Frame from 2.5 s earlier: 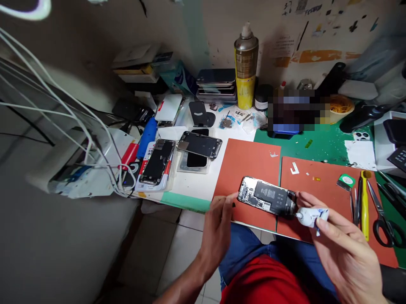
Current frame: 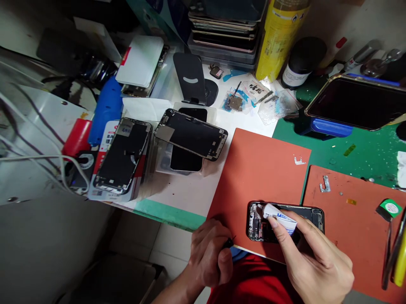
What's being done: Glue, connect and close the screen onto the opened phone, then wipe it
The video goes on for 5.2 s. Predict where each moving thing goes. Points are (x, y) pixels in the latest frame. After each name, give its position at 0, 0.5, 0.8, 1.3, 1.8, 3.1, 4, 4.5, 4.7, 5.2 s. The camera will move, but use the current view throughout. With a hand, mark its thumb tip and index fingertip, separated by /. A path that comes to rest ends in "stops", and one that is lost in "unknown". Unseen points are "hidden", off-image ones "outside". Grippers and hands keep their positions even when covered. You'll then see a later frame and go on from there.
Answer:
white and blue glue tube: (280, 219) (281, 219) (283, 219) (285, 219) (288, 220) (295, 221) (301, 222) (304, 222) (306, 223) (309, 223)
right hand: (279, 220)/(283, 216) (280, 220)/(284, 216) (282, 221)/(285, 217) (285, 220)/(288, 217) (288, 222)/(291, 218) (295, 222)/(298, 217) (300, 224)/(306, 220) (303, 223)/(309, 220) (304, 223)/(310, 220) (308, 224)/(314, 222)

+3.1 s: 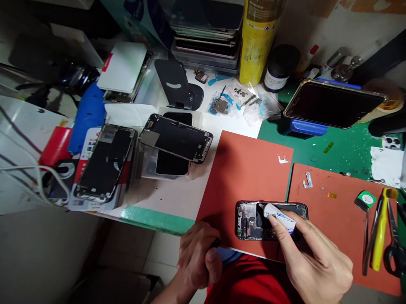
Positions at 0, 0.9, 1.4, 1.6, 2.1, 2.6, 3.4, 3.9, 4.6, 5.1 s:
white and blue glue tube: (279, 218) (285, 219) (288, 219) (290, 219) (293, 219) (296, 219) (301, 220) (303, 220) (307, 220) (310, 221)
right hand: (279, 219)/(281, 214) (284, 220)/(289, 216) (287, 220)/(291, 216) (288, 220)/(293, 216) (292, 220)/(297, 218) (294, 221)/(299, 217) (299, 222)/(304, 215) (301, 221)/(305, 216) (305, 222)/(309, 219) (307, 222)/(313, 220)

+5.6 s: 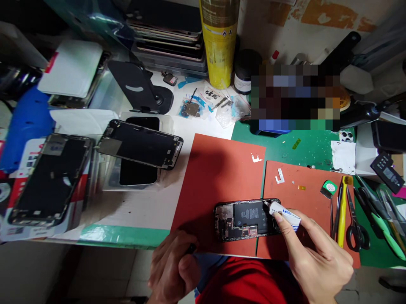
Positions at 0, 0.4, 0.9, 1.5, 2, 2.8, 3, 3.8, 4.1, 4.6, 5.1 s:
white and blue glue tube: (284, 215) (286, 215) (290, 215) (292, 215) (295, 215) (299, 215) (299, 216) (300, 216) (299, 218) (298, 223) (296, 226)
left hand: (188, 255)/(196, 248) (187, 254)/(196, 248) (187, 256)/(197, 247) (188, 255)/(196, 247) (187, 255)/(197, 248) (188, 255)/(197, 247) (189, 254)/(197, 247) (258, 252)/(254, 248) (259, 249)/(254, 246) stops
right hand: (282, 216)/(286, 213) (284, 216)/(289, 215) (287, 216)/(291, 214) (289, 215)/(293, 214) (292, 215)/(296, 214) (297, 215)/(302, 214) (296, 215)/(301, 214) (298, 216)/(303, 215) (297, 217)/(302, 218) (297, 221)/(302, 222) (297, 225)/(299, 225)

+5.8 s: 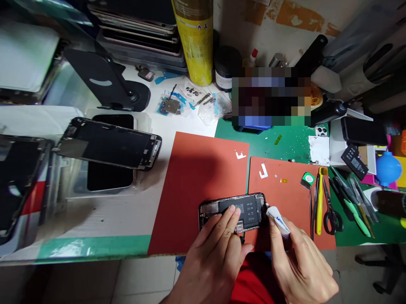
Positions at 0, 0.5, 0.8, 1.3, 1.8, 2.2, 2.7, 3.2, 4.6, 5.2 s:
white and blue glue tube: (278, 221) (279, 224) (279, 226) (279, 230) (280, 234) (281, 236) (281, 239) stops
right hand: (278, 221)/(280, 218) (278, 224)/(280, 223) (278, 225)/(280, 225) (279, 227)/(282, 229) (279, 234)/(281, 233) (280, 235)/(282, 235) (283, 243)/(280, 239) (284, 242)/(285, 242) (284, 234)/(285, 239) (287, 236)/(287, 242)

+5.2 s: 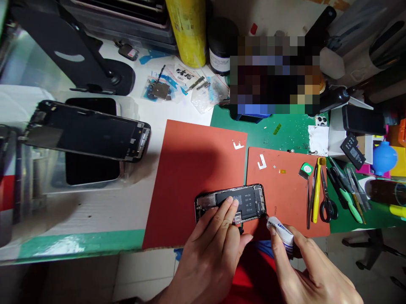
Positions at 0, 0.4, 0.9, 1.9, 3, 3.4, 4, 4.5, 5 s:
white and blue glue tube: (280, 231) (281, 233) (284, 236) (278, 260) (308, 238) (311, 272) (384, 299) (357, 281) (365, 284)
left hand: (242, 232)/(239, 234) (242, 233)/(238, 237) (242, 233)/(240, 233) (224, 189)/(212, 211) (195, 191)/(206, 189) outside/(318, 301) outside (330, 291)/outside (353, 301)/(380, 302)
right hand: (286, 226)/(286, 232) (284, 227)/(285, 231) (286, 234)/(288, 235) (288, 260)/(271, 248) (319, 240)/(307, 224) (320, 276)/(291, 260) outside outside outside/(395, 282)

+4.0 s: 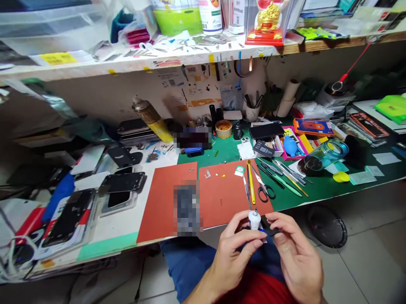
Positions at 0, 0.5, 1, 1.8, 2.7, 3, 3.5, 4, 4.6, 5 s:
small black glue cap: (269, 229) (277, 218) (275, 220) (266, 215) hidden hidden hidden hidden hidden hidden
left hand: (259, 244)/(267, 238) (243, 239)/(266, 235) (250, 236)/(265, 231) (256, 233)/(263, 223) (249, 235)/(255, 224) (247, 240)/(254, 227) unknown
right hand: (270, 235)/(264, 232) (281, 220)/(278, 215) (278, 216)/(274, 215) (274, 215)/(270, 215) (263, 215)/(269, 234) (258, 218)/(266, 238) unknown

